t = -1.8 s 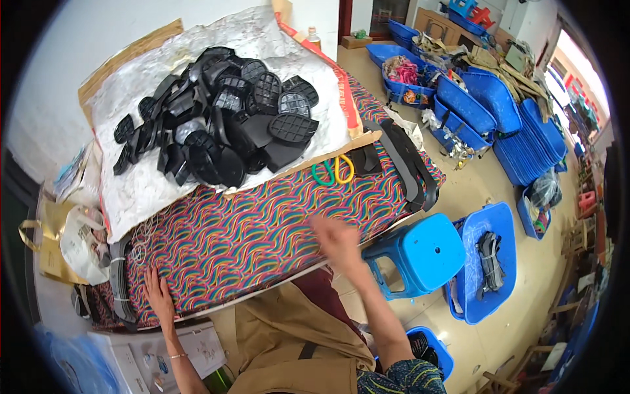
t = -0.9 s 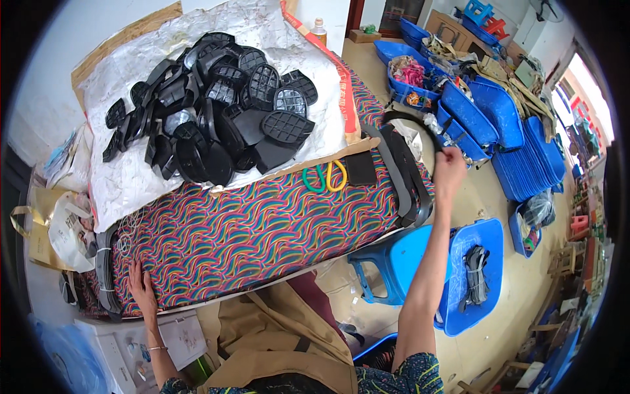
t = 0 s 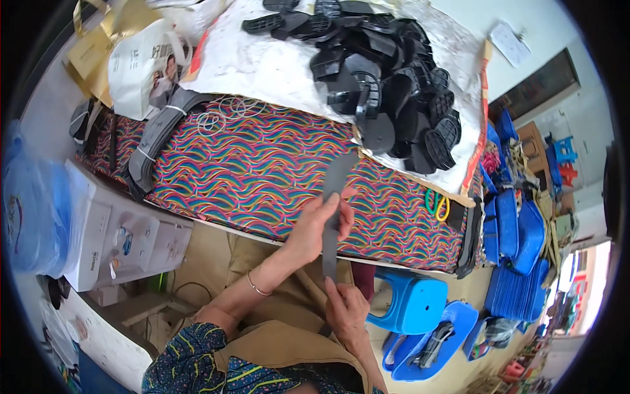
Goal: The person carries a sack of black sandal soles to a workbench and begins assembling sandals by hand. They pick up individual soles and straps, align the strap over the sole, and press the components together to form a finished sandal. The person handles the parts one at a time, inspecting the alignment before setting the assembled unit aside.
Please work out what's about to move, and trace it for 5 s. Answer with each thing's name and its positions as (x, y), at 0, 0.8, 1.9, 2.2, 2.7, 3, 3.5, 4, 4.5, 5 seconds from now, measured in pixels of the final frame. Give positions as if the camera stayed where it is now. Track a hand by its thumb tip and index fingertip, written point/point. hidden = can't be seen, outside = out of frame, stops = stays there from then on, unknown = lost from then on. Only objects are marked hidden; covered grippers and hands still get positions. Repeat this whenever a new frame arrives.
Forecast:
dark grey edging strip: (331, 215) (387, 219) (380, 223) (377, 222) (432, 221) (425, 225) (361, 205) (363, 205) (362, 208) (364, 218)
black gridded heel sole piece: (368, 98) (368, 98) (336, 147) (336, 187) (313, 189) (309, 200) (330, 216) (342, 210) (342, 208) (344, 202)
left hand: (335, 192)/(353, 192) (341, 195)/(342, 183) (325, 169)/(321, 157) (326, 202)/(313, 172) (299, 195)/(300, 165) (306, 199)/(301, 166) (335, 203)/(336, 190) (344, 197)/(346, 192) (344, 195)/(345, 189) (342, 182)/(344, 177)
right hand: (334, 294)/(329, 279) (400, 199)/(385, 197) (387, 204)/(377, 201) (386, 204)/(376, 200) (435, 216)/(430, 205) (426, 224)/(423, 216) (361, 205)/(356, 200) (364, 204)/(358, 190) (363, 205)/(359, 188) (364, 222)/(357, 214)

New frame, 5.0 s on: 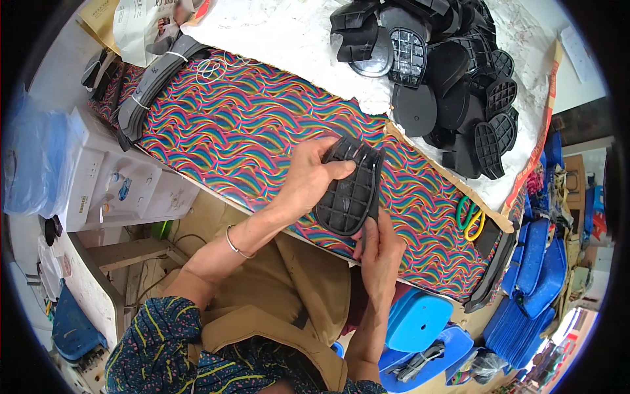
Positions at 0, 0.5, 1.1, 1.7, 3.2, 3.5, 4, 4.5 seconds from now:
dark grey edging strip: (371, 215) (361, 226) (369, 220) (343, 225) (355, 228) (360, 198) (357, 167) (350, 153)
black gridded heel sole piece: (349, 187) (344, 181) (326, 231) (301, 239) (324, 252) (330, 231) (333, 214) (331, 204)
left hand: (350, 160)/(354, 155) (345, 156)/(350, 146) (287, 198)/(292, 200) (314, 247)/(342, 213) (332, 241)/(341, 204) (340, 217)/(342, 175) (346, 194)/(339, 152) (339, 182)/(332, 141)
right hand: (370, 221)/(365, 207) (363, 228)/(362, 211) (377, 236)/(379, 218) (374, 247)/(361, 233) (372, 265)/(375, 258) (363, 246)/(364, 243) (365, 220)/(363, 215) (361, 221)/(358, 205)

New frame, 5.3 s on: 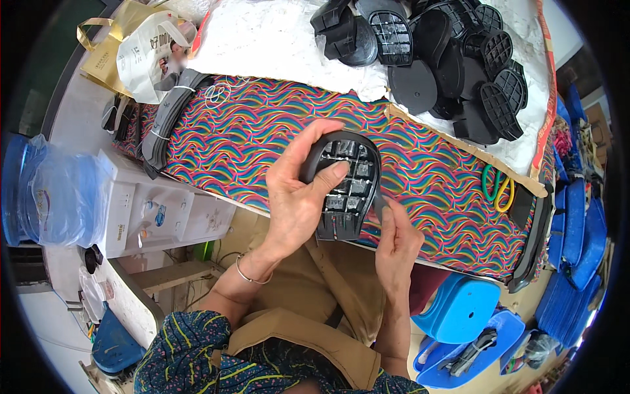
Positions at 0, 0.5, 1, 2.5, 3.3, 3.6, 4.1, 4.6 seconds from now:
dark grey edging strip: (356, 136) (363, 128) (361, 132) (372, 174) (414, 151) (413, 145) (363, 122) (335, 114)
black gridded heel sole piece: (344, 187) (350, 182) (355, 186) (360, 215) (393, 207) (397, 199) (358, 177) (338, 171)
left hand: (347, 166)/(335, 126) (352, 162)/(343, 121) (356, 161)/(346, 126) (369, 201)/(368, 160) (349, 162)/(384, 165) (355, 189)/(368, 172) (324, 180)/(332, 159) (304, 179)/(311, 169)
right hand: (384, 215)/(381, 202) (393, 221)/(394, 204) (381, 226)/(379, 210) (390, 199)/(395, 187) (438, 180)/(425, 185) (441, 174)/(431, 177) (400, 140)/(390, 154) (373, 121)/(371, 150)

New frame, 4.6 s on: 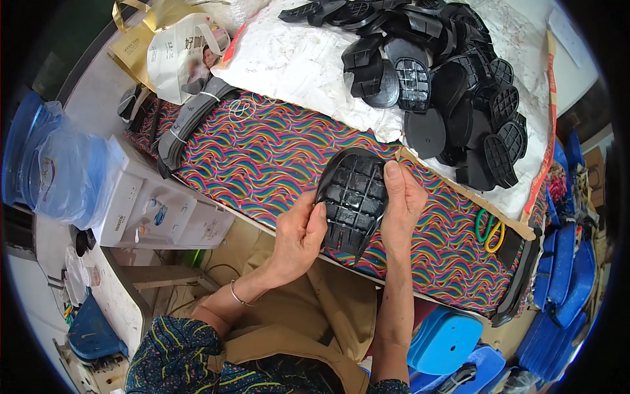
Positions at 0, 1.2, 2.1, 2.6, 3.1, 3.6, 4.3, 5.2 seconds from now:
dark grey edging strip: (358, 152) (332, 148) (355, 147) (357, 155) (354, 156) (349, 159) (343, 160) (362, 215)
black gridded heel sole piece: (353, 203) (334, 200) (320, 190) (314, 182) (310, 179) (305, 180) (299, 181) (316, 239)
left hand: (323, 206)/(329, 197) (306, 170)/(308, 178) (318, 149)/(333, 141) (327, 145)/(340, 140) (326, 145)/(339, 146) (321, 146)/(332, 150) (316, 150)/(328, 154) (335, 218)/(350, 195)
right hand: (391, 163)/(384, 187) (367, 156)/(360, 166) (365, 172)/(357, 195) (355, 181)/(350, 194) (349, 185)/(341, 175) (341, 189)/(335, 173) (333, 192)/(327, 179) (353, 202)/(349, 197)

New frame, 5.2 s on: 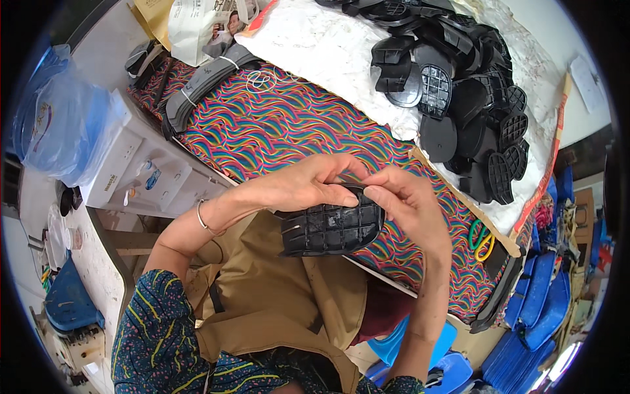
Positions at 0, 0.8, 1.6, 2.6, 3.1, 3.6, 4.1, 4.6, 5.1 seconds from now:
dark grey edging strip: (380, 205) (380, 177) (386, 134) (416, 187) (404, 151) (398, 179) (393, 167) (421, 166) (413, 161)
black gridded heel sole piece: (331, 223) (359, 218) (373, 183) (394, 232) (392, 184) (379, 212) (373, 206) (402, 204) (400, 202)
left hand: (355, 203)/(370, 183) (360, 197)/(368, 162) (363, 164)/(355, 136) (378, 196)/(401, 191) (375, 165)/(392, 165) (385, 173)/(392, 188) (385, 161)/(389, 173) (389, 173)/(399, 179) (374, 179)/(385, 163)
right hand: (374, 191)/(369, 185) (397, 199)/(390, 198) (389, 226)/(387, 205) (437, 225)/(432, 214) (390, 216)/(404, 198) (409, 193)/(407, 191) (407, 193)/(402, 179) (435, 214)/(430, 195) (435, 202)/(426, 188)

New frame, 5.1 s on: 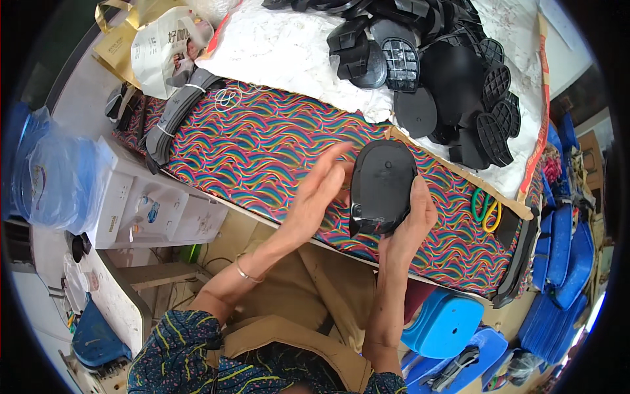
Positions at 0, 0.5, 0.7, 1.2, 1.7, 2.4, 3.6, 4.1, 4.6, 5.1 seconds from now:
dark grey edging strip: (387, 142) (343, 183) (348, 198) (360, 202) (360, 191) (351, 160) (381, 208) (335, 188) hidden hidden
black gridded heel sole piece: (382, 187) (354, 210) (348, 207) (355, 205) (354, 196) (340, 197) (370, 217) (332, 193) (252, 144) (320, 184)
left hand: (342, 170)/(355, 151) (335, 223)/(358, 212) (331, 216)/(353, 199) (344, 204)/(368, 189) (349, 196)/(368, 184) (345, 174)/(348, 162) (365, 205)/(368, 190) (320, 192)/(295, 191) (235, 131)/(219, 149) (394, 190)/(363, 197)
right hand: (420, 180)/(408, 166) (384, 176)/(363, 177) (384, 203)/(379, 199) (372, 192)/(371, 207) (379, 199)/(385, 195) (392, 214)/(384, 213) (380, 216)/(391, 204) (350, 201)/(359, 181) (450, 275)/(459, 267) (440, 324)/(451, 330)

